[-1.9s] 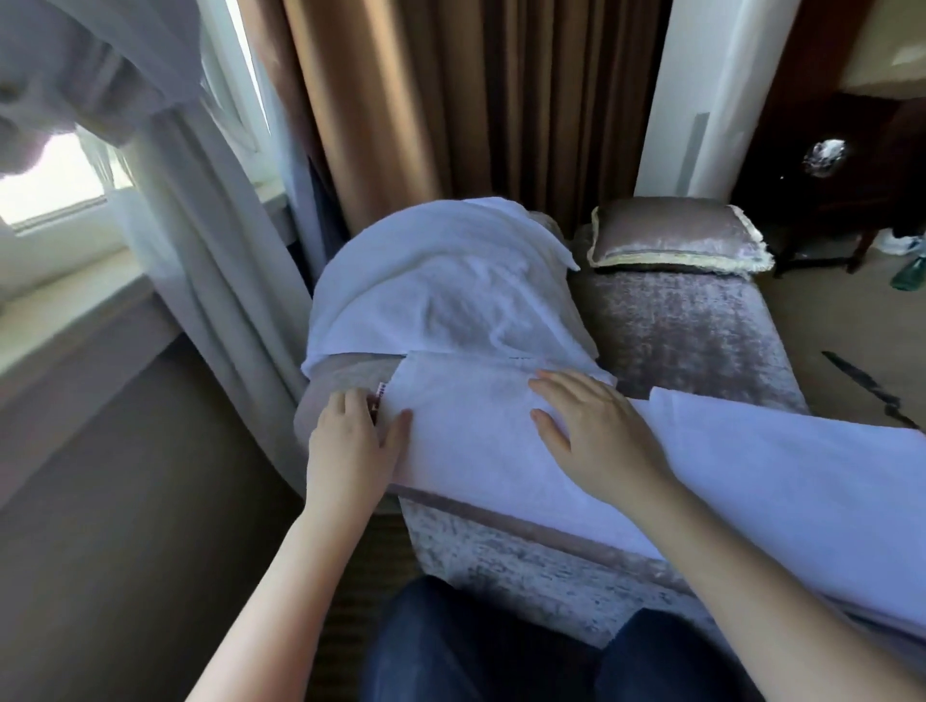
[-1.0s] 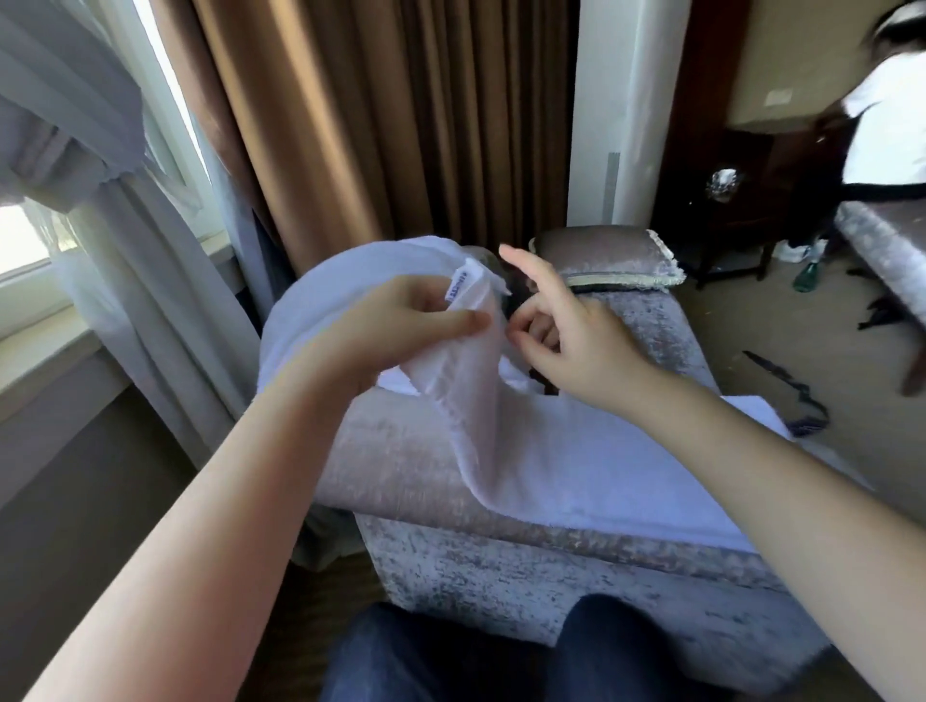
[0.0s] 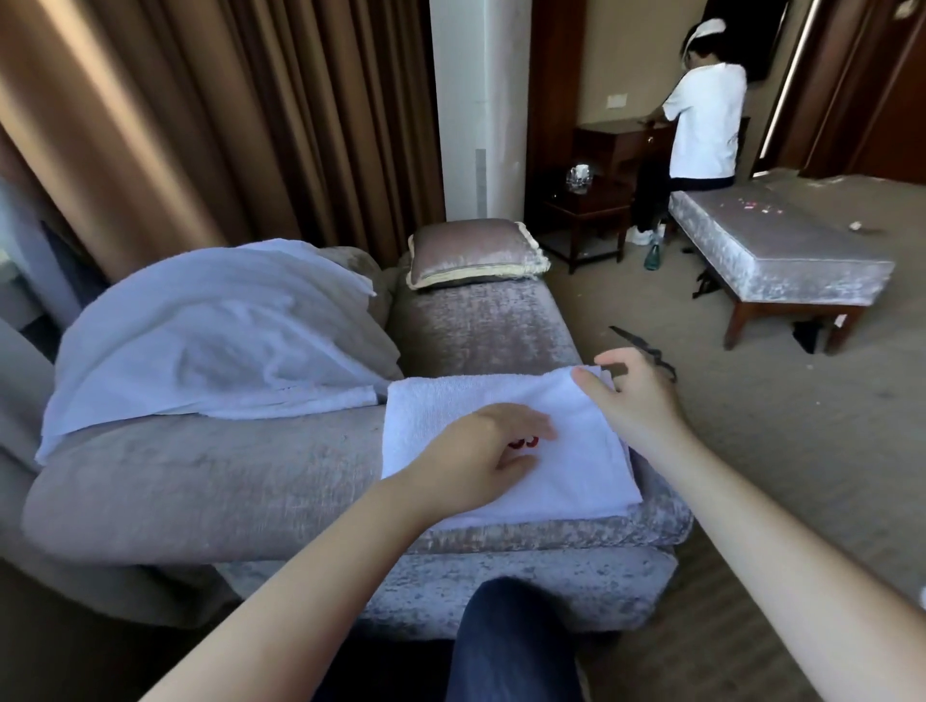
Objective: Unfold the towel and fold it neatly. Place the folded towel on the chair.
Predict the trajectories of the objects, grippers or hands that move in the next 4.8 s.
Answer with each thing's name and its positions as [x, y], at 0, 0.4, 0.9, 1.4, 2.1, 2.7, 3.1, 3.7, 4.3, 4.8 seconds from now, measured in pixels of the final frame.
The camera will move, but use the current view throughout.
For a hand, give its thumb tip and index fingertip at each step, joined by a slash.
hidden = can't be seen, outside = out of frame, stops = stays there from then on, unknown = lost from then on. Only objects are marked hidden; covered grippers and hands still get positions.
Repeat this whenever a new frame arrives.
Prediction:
white towel with red flower logo: [509, 446] [511, 448] [511, 448] [506, 447] [508, 454] [680, 509] outside hidden hidden hidden
left hand: [531, 452]/[548, 432] [477, 426]/[459, 396] [473, 426]/[456, 390] [472, 428]/[455, 393] [408, 398]/[386, 427] [591, 437]/[556, 444] outside unknown
right hand: [579, 369]/[590, 360] [590, 377]/[602, 370] [593, 422]/[629, 450] [588, 427]/[611, 442] [595, 440]/[609, 465] [807, 519]/[812, 529] outside unknown

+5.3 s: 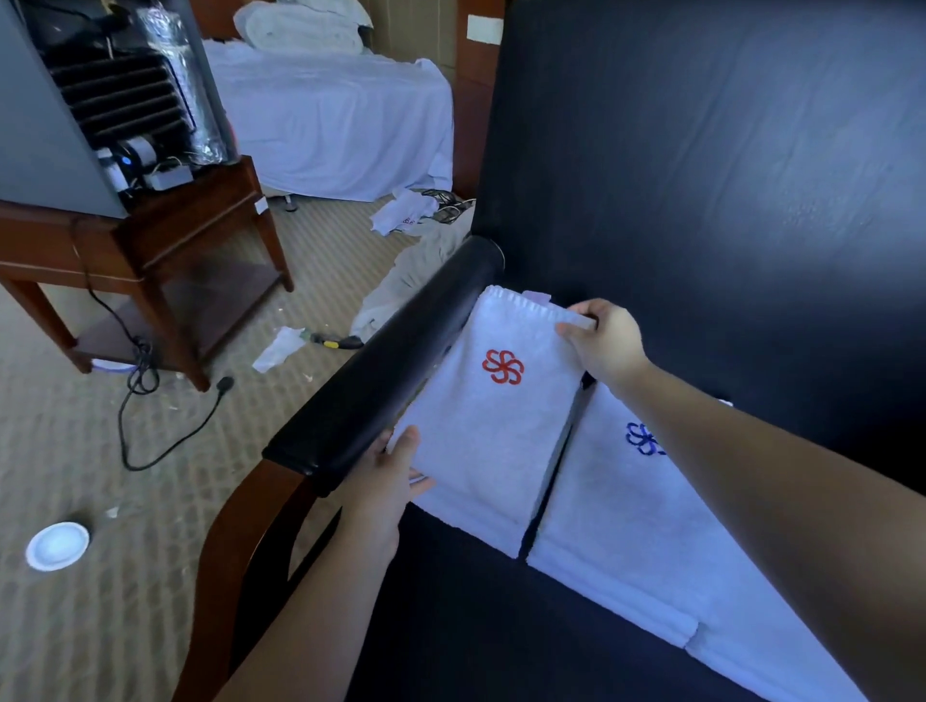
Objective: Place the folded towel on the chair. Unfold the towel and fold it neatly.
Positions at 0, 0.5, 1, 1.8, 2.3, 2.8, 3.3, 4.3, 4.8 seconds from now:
white towel with red flower logo: [489, 408] [487, 433] [454, 544] [415, 599] [415, 599] [415, 599] [415, 599] outside hidden
folded white towel with red flower logo: [470, 518] [467, 529] hidden hidden hidden outside stops
stack of folded white towels with blue flower logo: [629, 514] [629, 514] [629, 514] [632, 493] [622, 546] [595, 686] [582, 690] [585, 625] [585, 625]
folded white towel with blue flower logo: [774, 630] [774, 630] [774, 630] [774, 630] [774, 630] [774, 630] [798, 595] outside hidden
left hand: [416, 429]/[401, 424] [418, 445]/[417, 461] [363, 593]/[357, 627] [652, 698]/[671, 615] outside outside outside outside unknown
right hand: [566, 323]/[566, 321] [551, 369]/[558, 361] [519, 451]/[527, 438] [627, 423]/[647, 389] [613, 471]/[629, 424] [601, 613]/[621, 553] [743, 530]/[764, 474] outside/[839, 675] unknown

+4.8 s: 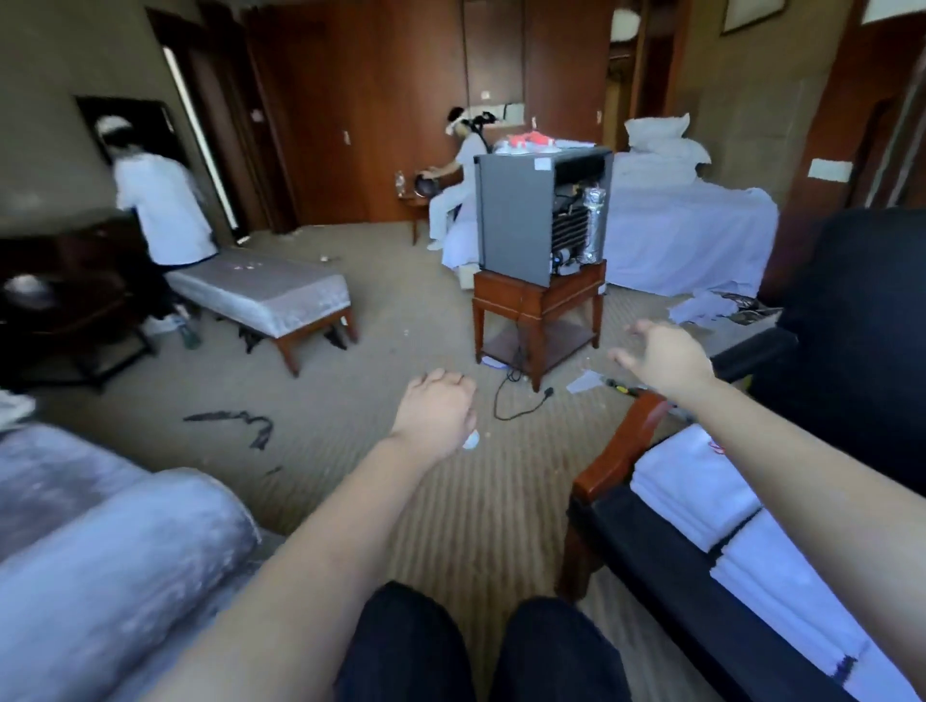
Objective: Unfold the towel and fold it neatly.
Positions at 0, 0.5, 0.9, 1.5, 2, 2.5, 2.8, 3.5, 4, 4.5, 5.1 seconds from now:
left hand: [473, 401]/[471, 377] outside outside unknown
right hand: [609, 351]/[627, 332] [241, 375]/[240, 360] outside outside outside outside outside outside outside outside outside

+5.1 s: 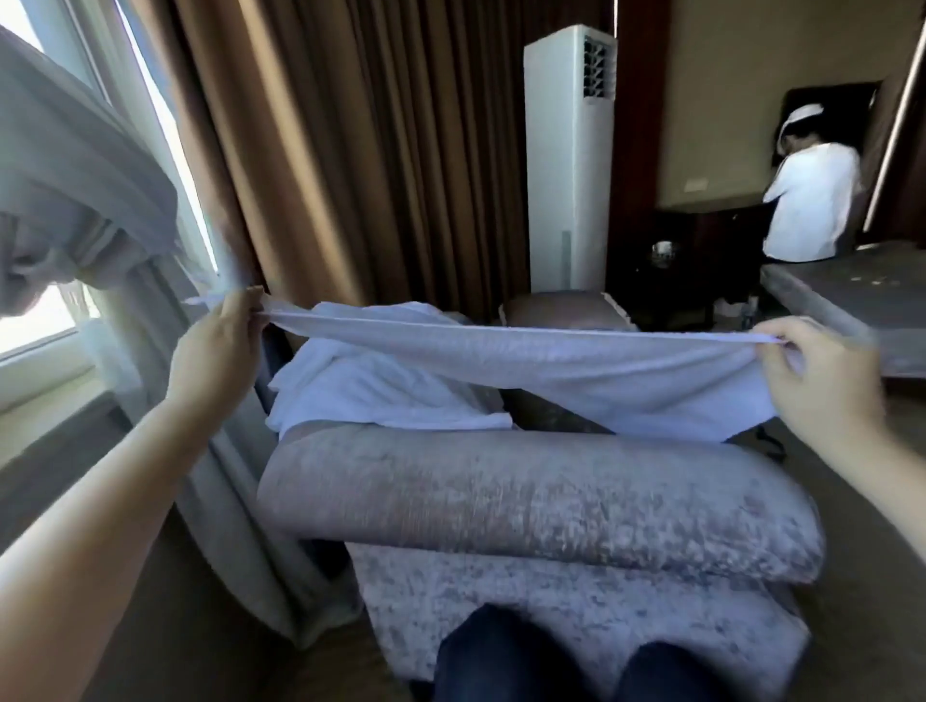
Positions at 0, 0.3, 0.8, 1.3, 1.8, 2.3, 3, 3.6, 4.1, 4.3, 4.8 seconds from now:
white towel with purple flower logo: [514, 362] [493, 481] [497, 507] [507, 494] [514, 499] [528, 507] [542, 462] [525, 465] [514, 454] [476, 449] [472, 438]
left hand: [252, 318]/[252, 303] [241, 532]/[252, 505] [314, 599]/[309, 557] [481, 575]/[486, 546] [469, 578]/[476, 550] [458, 582]/[461, 575] [497, 404]/[493, 413] [484, 432]/[491, 421] [275, 491]/[273, 484] [250, 523]/[252, 482] [272, 466]/[280, 439]
right hand: [775, 342]/[753, 340] [749, 560]/[733, 549] [770, 635]/[740, 605] [871, 636]/[817, 568] [851, 545]/[817, 529] [883, 592]/[870, 614] [842, 507]/[882, 552] [785, 490]/[791, 477] [478, 460]/[472, 459] [405, 466]/[395, 455] [382, 462]/[378, 459]

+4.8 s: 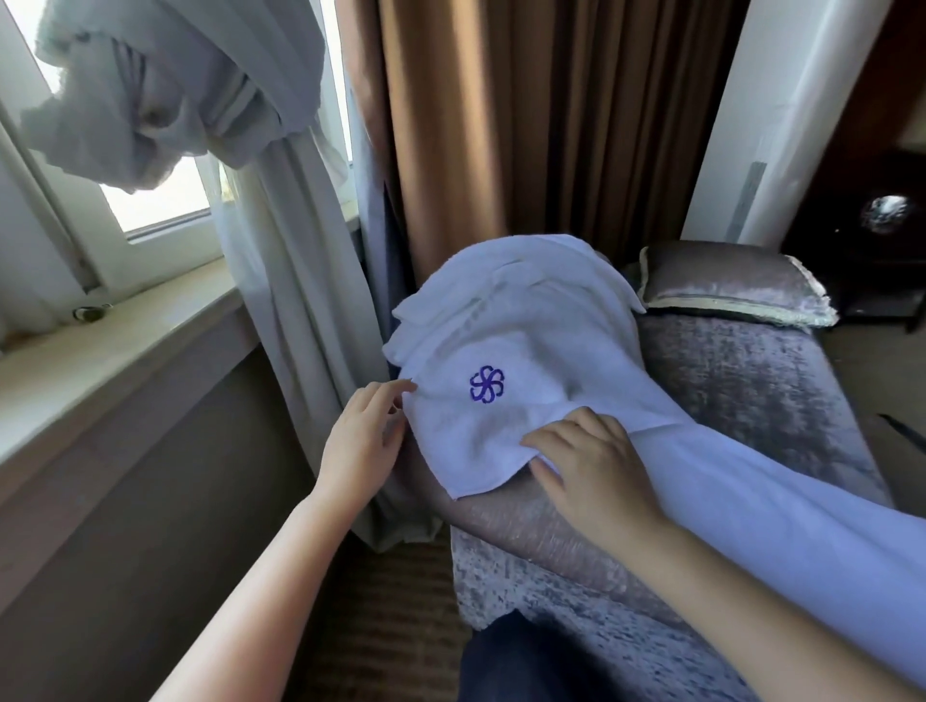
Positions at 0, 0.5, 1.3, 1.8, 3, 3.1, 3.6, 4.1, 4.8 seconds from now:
white towel with purple flower logo: [673, 463] [599, 441] [623, 433] [664, 480] [885, 432] outside outside [771, 528] [674, 533]
left hand: [400, 416]/[412, 387] [402, 358]/[396, 388] [386, 411]/[405, 407] [512, 491]/[499, 476] [405, 212]/[401, 233] [399, 129]/[401, 148] outside [464, 175]/[453, 188] [597, 393]/[599, 352]
right hand: [537, 456]/[527, 446] [537, 331]/[557, 358] [486, 442]/[505, 451] [624, 461]/[620, 455] outside outside unknown

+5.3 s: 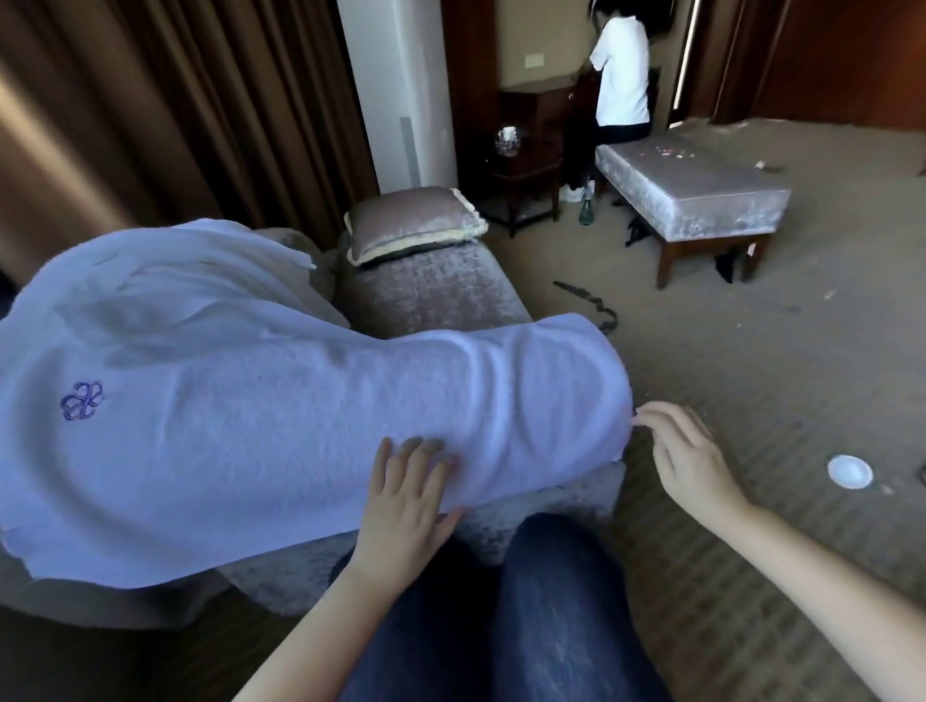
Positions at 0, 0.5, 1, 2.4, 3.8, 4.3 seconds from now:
white towel with purple flower logo: [311, 434] [325, 436] [322, 407] [355, 370] [329, 371] [286, 390]
left hand: [458, 500]/[446, 461] [417, 495]/[433, 485] [378, 432]/[363, 462] [408, 314]/[382, 324] [52, 478]/[24, 438] outside/[1, 413]
right hand: [666, 436]/[638, 415] [655, 417]/[628, 379] [615, 428]/[606, 396] [629, 314]/[652, 342] [159, 370]/[168, 369] [169, 322]/[122, 311]

